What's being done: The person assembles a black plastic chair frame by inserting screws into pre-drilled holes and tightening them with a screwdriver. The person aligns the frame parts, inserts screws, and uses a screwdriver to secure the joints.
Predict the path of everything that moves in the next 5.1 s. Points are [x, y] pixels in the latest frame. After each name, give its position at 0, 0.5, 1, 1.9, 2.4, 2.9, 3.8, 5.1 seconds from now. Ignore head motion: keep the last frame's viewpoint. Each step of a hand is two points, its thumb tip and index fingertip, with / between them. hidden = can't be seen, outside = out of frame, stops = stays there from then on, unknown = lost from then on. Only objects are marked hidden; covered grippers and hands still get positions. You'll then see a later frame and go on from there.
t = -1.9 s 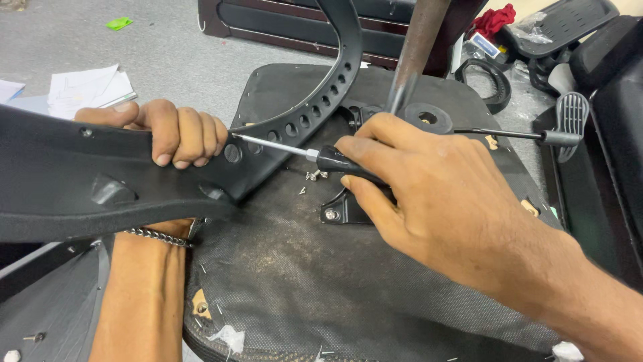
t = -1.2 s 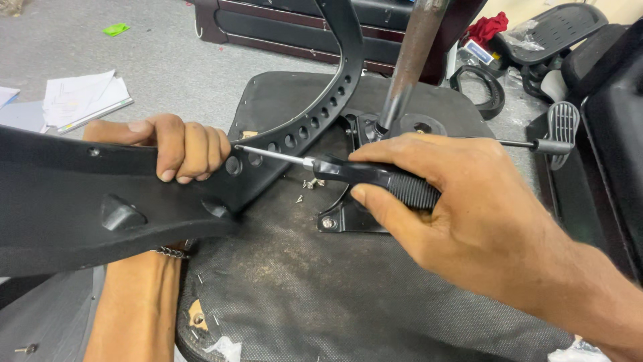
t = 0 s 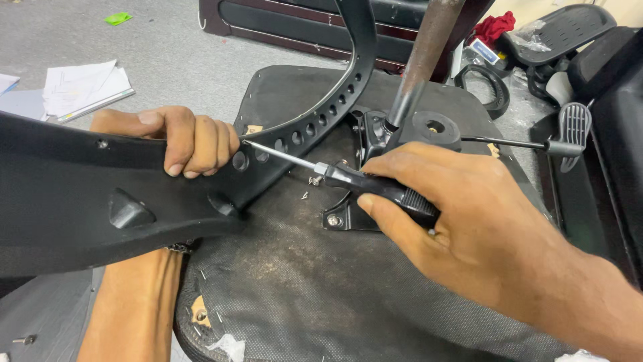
black plastic chair frame: [198, 191] [196, 189] [190, 190] [188, 199] [184, 191] [180, 195] [181, 195] [177, 199]
black-handled screwdriver: [339, 176] [338, 181] [344, 171] [334, 177] [331, 172] [318, 180] [313, 178] [319, 183]
small silver screw: [245, 141] [249, 138] [276, 137] [245, 142] [236, 139] [225, 140] [221, 138] [223, 146]
left hand: [137, 117]/[163, 176] [139, 117]/[158, 177] [176, 172]/[166, 185] [142, 123]/[152, 183] [125, 118]/[145, 177] [135, 118]/[148, 173] [143, 116]/[150, 175] [139, 118]/[145, 173]
right hand: [372, 203]/[368, 186] [371, 226]/[365, 178] [374, 180]/[369, 197] [368, 195]/[359, 191] [359, 197]/[353, 168] [352, 229]/[339, 177] [352, 223]/[333, 170] [360, 236]/[343, 179]

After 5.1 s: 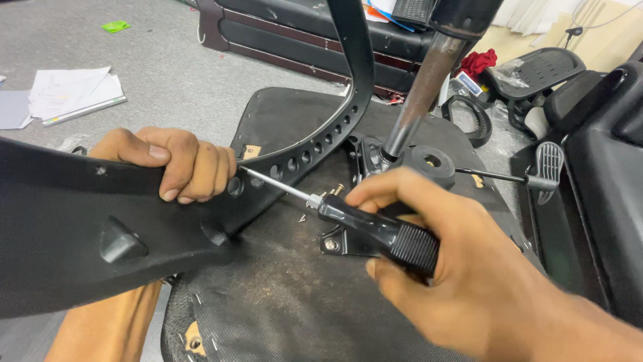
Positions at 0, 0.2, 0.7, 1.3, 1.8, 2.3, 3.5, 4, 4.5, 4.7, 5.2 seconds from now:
black plastic chair frame: [193, 219] [199, 217] [199, 220] [200, 221] [199, 214] [209, 207] [220, 197] [244, 183] [264, 166] stops
black-handled screwdriver: [332, 208] [330, 207] [337, 206] [343, 205] [343, 213] [295, 209] [309, 194] [332, 159] [344, 133] [347, 169] [337, 287]
small silver screw: [241, 168] [246, 165] [246, 168] [248, 168] [251, 164] [249, 162] [260, 143] [279, 115] [278, 101] hidden hidden
left hand: [163, 138]/[164, 192] [167, 143]/[171, 199] [165, 145]/[165, 200] [166, 137]/[175, 203] [144, 143]/[158, 188] [162, 141]/[182, 188] outside/[23, 190] [112, 221]/[111, 223] [209, 221]/[185, 213] [209, 220]/[199, 201] [214, 216]/[204, 195]
right hand: [370, 263]/[355, 205] [368, 255]/[343, 200] [375, 235]/[360, 196] [367, 223]/[354, 206] [378, 224]/[364, 224] [287, 218]/[289, 210] [268, 192]/[283, 201] [287, 172]/[302, 177] [305, 152]/[319, 138] [315, 199]/[322, 186] [347, 308]/[343, 272]

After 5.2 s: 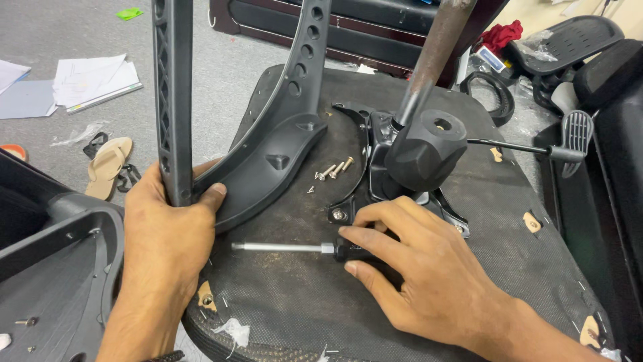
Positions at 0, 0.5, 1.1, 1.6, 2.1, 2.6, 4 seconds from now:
black plastic chair frame: [271, 138] [276, 134] [274, 133] [273, 132] [277, 100] [281, 98] [280, 131]
black-handled screwdriver: [344, 249] [343, 241] [341, 230] stops
small silver screw: [310, 189] [310, 189] [311, 187] [285, 164] [259, 141] [251, 140] [252, 142]
right hand: [353, 268]/[348, 233] [336, 232]/[333, 220] [319, 187]/[312, 179] [317, 185]/[315, 185] [261, 144]/[260, 140] [258, 143]/[257, 138] [369, 253]/[361, 209]

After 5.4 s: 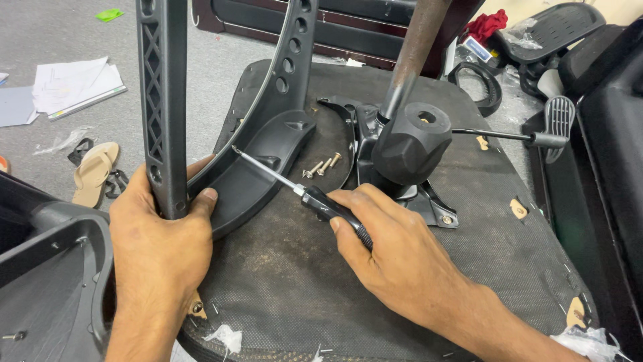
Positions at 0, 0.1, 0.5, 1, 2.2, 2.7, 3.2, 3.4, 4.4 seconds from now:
black plastic chair frame: [261, 134] [261, 134] [260, 134] [260, 135] [238, 144] [237, 148] [237, 151] [243, 152] [261, 137]
black-handled screwdriver: [313, 197] [313, 197] [314, 198] [312, 197] [324, 194] [340, 190] [330, 189] [333, 189] [315, 201]
small silver screw: [234, 148] [234, 148] [234, 149] [232, 148] [275, 145] [291, 136] [280, 131] [273, 131] [237, 139]
right hand: [335, 225]/[331, 201] [335, 226]/[331, 200] [337, 224]/[331, 200] [333, 221]/[328, 195] [364, 231]/[362, 196] [375, 210]/[375, 183] [372, 222]/[370, 181] [373, 216]/[369, 178] [339, 233]/[334, 188]

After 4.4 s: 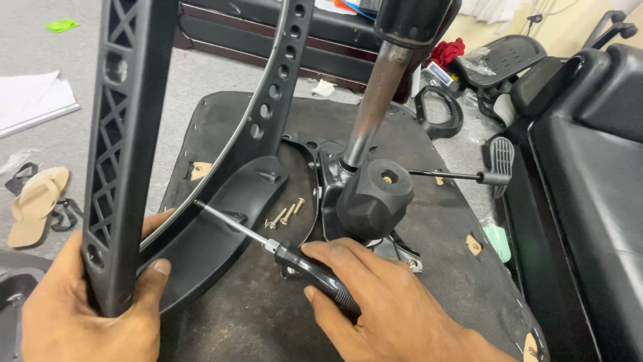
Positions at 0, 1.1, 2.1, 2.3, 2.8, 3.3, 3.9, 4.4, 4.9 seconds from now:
black plastic chair frame: [229, 186] [244, 181] [252, 181] [252, 183] [259, 182] [252, 182] [253, 183] [252, 186] [255, 180]
black-handled screwdriver: [287, 255] [298, 254] [292, 258] [297, 252] [298, 260] [300, 252] [299, 260] [300, 254] [303, 253]
small silver screw: [198, 203] [216, 199] [220, 199] [220, 201] [229, 200] [225, 201] [228, 203] [225, 206] [225, 199]
left hand: [161, 276]/[148, 225] [178, 291]/[173, 237] [187, 280]/[179, 229] [188, 284]/[178, 233] [189, 280]/[182, 240] [190, 278]/[161, 259] [179, 287]/[169, 261] [185, 284]/[175, 247] [192, 281]/[183, 232]
right hand: [313, 298]/[306, 248] [327, 299]/[307, 243] [319, 269]/[305, 263] [329, 269]/[327, 278] [315, 288]/[305, 250] [328, 295]/[321, 240] [327, 299]/[322, 253] [329, 279]/[314, 270] [321, 287]/[317, 260]

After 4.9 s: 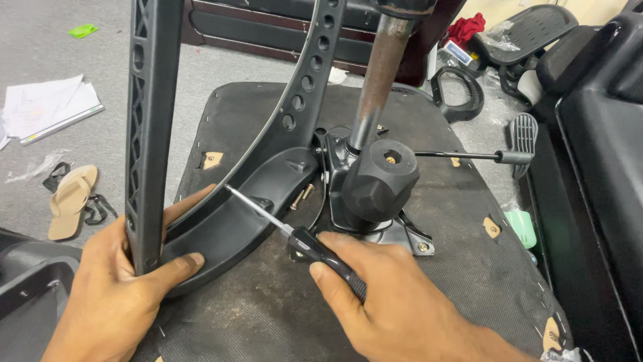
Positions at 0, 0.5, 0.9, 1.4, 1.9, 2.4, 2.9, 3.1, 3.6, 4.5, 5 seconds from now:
black plastic chair frame: [258, 171] [259, 174] [259, 169] [257, 173] [251, 169] [251, 171] [250, 170] [250, 172] [243, 169] [219, 200] [192, 210]
black-handled screwdriver: [302, 240] [302, 244] [305, 234] [297, 239] [303, 229] [294, 232] [298, 230] [300, 233] [306, 236] [288, 233] [240, 226]
small silver screw: [227, 187] [227, 191] [226, 184] [221, 190] [220, 185] [214, 189] [215, 188] [217, 189] [219, 172] [176, 214] [143, 237]
left hand: [197, 268]/[189, 221] [202, 265]/[197, 209] [210, 262]/[202, 206] [208, 265]/[204, 202] [208, 262]/[200, 204] [209, 260]/[201, 201] [209, 266]/[205, 202] [209, 265]/[203, 201] [204, 260]/[198, 190] [101, 288]/[72, 253] [7, 310]/[54, 233]
right hand: [319, 273]/[316, 248] [321, 281]/[320, 238] [323, 259]/[319, 236] [319, 273]/[314, 231] [316, 254]/[307, 228] [317, 272]/[301, 222] [320, 233]/[307, 240] [327, 237]/[314, 258] [320, 273]/[313, 222] [303, 255]/[286, 199] [252, 238]/[230, 189]

